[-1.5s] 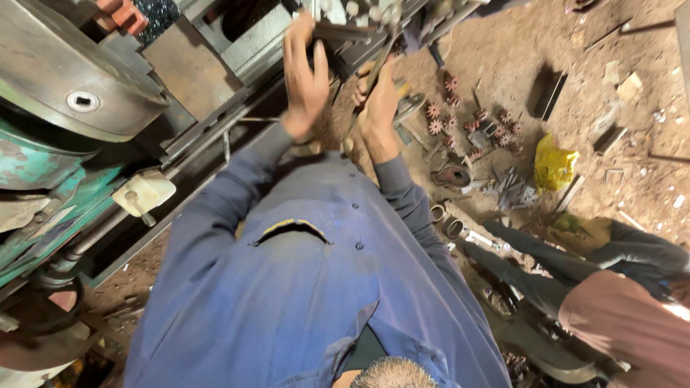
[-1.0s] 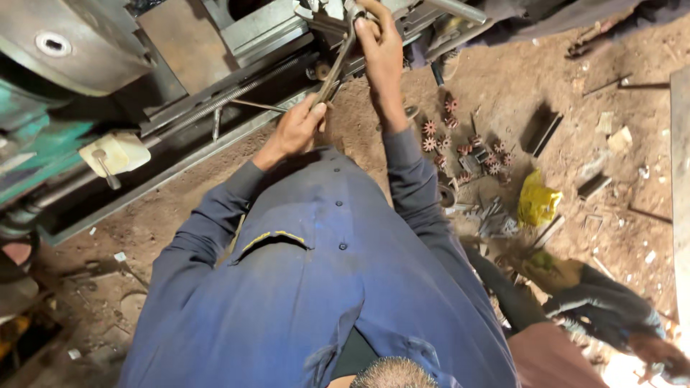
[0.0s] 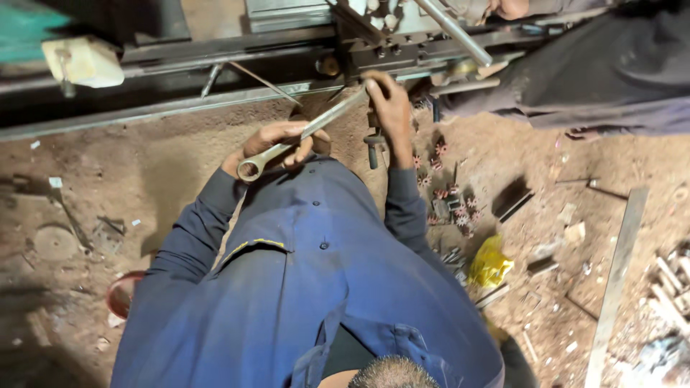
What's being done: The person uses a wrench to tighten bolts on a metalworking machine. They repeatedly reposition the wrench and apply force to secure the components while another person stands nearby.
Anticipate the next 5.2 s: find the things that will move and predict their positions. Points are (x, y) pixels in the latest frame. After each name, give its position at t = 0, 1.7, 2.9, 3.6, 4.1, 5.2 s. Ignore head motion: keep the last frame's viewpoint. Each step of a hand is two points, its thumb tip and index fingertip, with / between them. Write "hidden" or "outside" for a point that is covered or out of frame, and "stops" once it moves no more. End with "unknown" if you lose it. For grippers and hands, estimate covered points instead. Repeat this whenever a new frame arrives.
long steel ring wrench: (313, 125) (340, 78) outside (326, 71) (285, 5) (325, 65)
left hand: (300, 129)/(324, 141) (327, 99)/(338, 94) outside (287, 154)/(308, 125) outside/(225, 6) (281, 146)/(287, 145)
right hand: (368, 82)/(364, 75) (375, 7)/(385, 20) outside outside/(377, 4) (372, 5)/(378, 7) outside/(376, 5)

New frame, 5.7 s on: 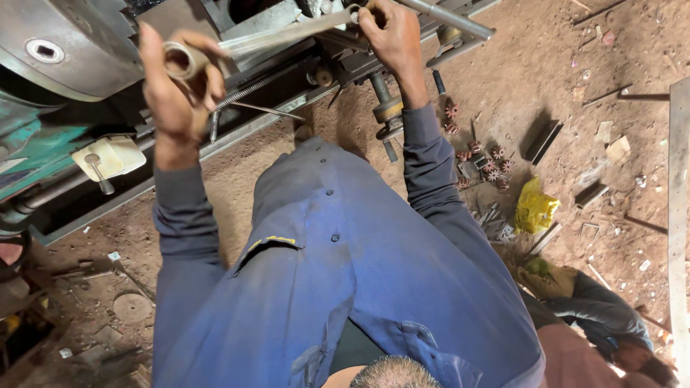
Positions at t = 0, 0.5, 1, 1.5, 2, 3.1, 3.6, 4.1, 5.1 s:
long steel ring wrench: (270, 38) (253, 9) (328, 89) (294, 60) (271, 35) (334, 104) (231, 57) (243, 58) (277, 119)
left hand: (142, 37)/(216, 67) outside/(183, 19) (305, 176)/(310, 174) (210, 103)/(255, 104) (160, 39)/(209, 53) (264, 137)/(284, 155) (116, 108)/(173, 131) (254, 123)/(260, 131) (276, 121)/(281, 132)
right hand: (363, 10)/(365, 16) (357, 7)/(368, 7) (359, 7)/(368, 4) (366, 7)/(371, 15) (365, 8)/(373, 6) (401, 50)/(396, 44) (371, 41)/(384, 27) (351, 13)/(370, 5) (352, 17)/(372, 15)

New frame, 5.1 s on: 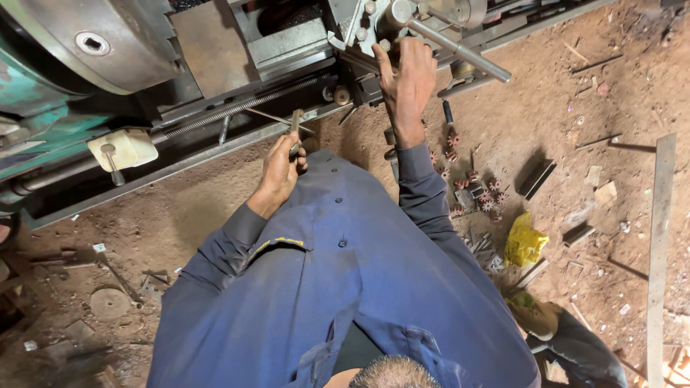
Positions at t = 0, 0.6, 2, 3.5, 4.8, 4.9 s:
long steel ring wrench: (294, 131) (296, 131) (294, 129) (469, 100) (445, 98) (451, 110)
bent silver lathe cutting tool: (350, 27) (350, 27) (350, 27) (327, 34) (293, 50) (284, 55)
left hand: (293, 134)/(297, 144) (294, 133)/(298, 143) (294, 134)/(297, 144) (328, 35)/(325, 26) (303, 48)/(285, 37) (292, 51)/(273, 43)
right hand: (376, 49)/(394, 49) (380, 50)/(391, 38) (376, 37)/(388, 28) (524, 31)/(525, 19) (489, 72)/(479, 69) (499, 102)/(481, 94)

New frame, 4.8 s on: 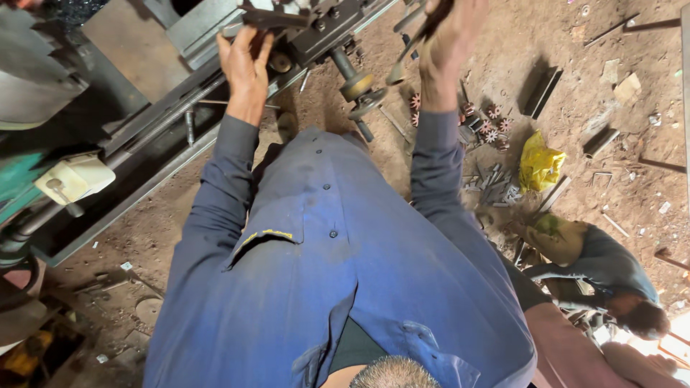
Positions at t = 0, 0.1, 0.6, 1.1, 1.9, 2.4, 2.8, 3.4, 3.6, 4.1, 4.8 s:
long steel ring wrench: (420, 38) (431, 50) (409, 122) (403, 146) (355, 110) (353, 95) (346, 93) (425, 124) (436, 121) (438, 115) (456, 111)
bent silver lathe cutting tool: (235, 29) (226, 38) (332, 110) (381, 118) (356, 90) (337, 78) (357, 69) (438, 90) (447, 85) (444, 107) hidden
dark flat metal bar: hidden hidden hidden hidden hidden hidden hidden (285, 59) (306, 28) outside outside
left hand: (248, 23)/(227, 15) (238, 29)/(216, 26) (320, 108)/(320, 106) (387, 125)/(382, 129) (371, 60)/(380, 94) (350, 40)/(362, 73) (345, 68)/(350, 77) (293, 46)/(308, 32) (305, 29)/(324, 11) outside outside
right hand: outside (485, 24)/(462, 20) (402, 132)/(406, 131) (390, 159)/(393, 144) (352, 117)/(369, 112) (344, 96)/(345, 105) (343, 92)/(353, 91) (418, 98)/(423, 97) (431, 91)/(439, 88) (436, 99)/(423, 121) (447, 104)/(446, 110)

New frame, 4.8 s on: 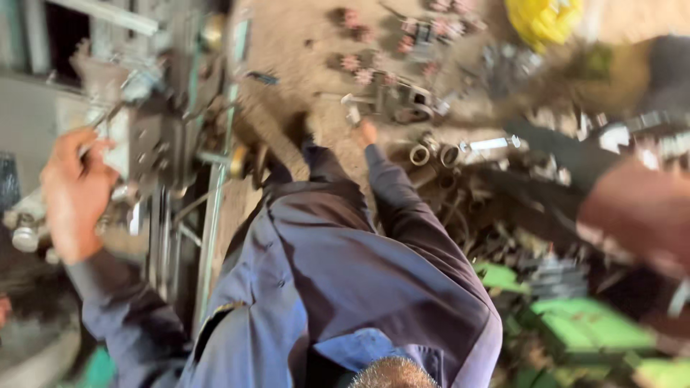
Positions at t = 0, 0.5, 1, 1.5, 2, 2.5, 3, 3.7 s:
long steel ring wrench: (353, 113) (299, 29) (307, 72) (313, 109) (319, 142) (196, 162) (220, 185) (167, 201)
dark flat metal bar: (86, 154) (56, 148) (42, 162) (51, 163) (15, 247) (47, 274) (45, 285) (43, 290)
left hand: (98, 150)/(94, 143) (58, 140)/(58, 127) (49, 159)/(39, 137) (47, 153)/(42, 140) outside (48, 266)/(36, 259) (56, 274)/(41, 272) (53, 276)/(43, 274)
right hand: (337, 118)/(345, 116) (269, 15)/(274, 9) unknown

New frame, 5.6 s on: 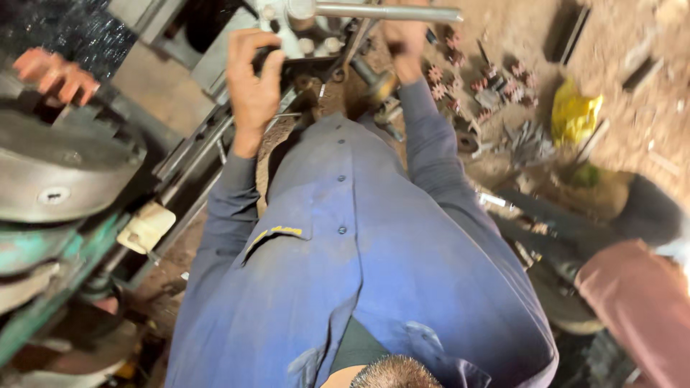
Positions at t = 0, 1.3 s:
right hand: (394, 2)/(393, 2) outside

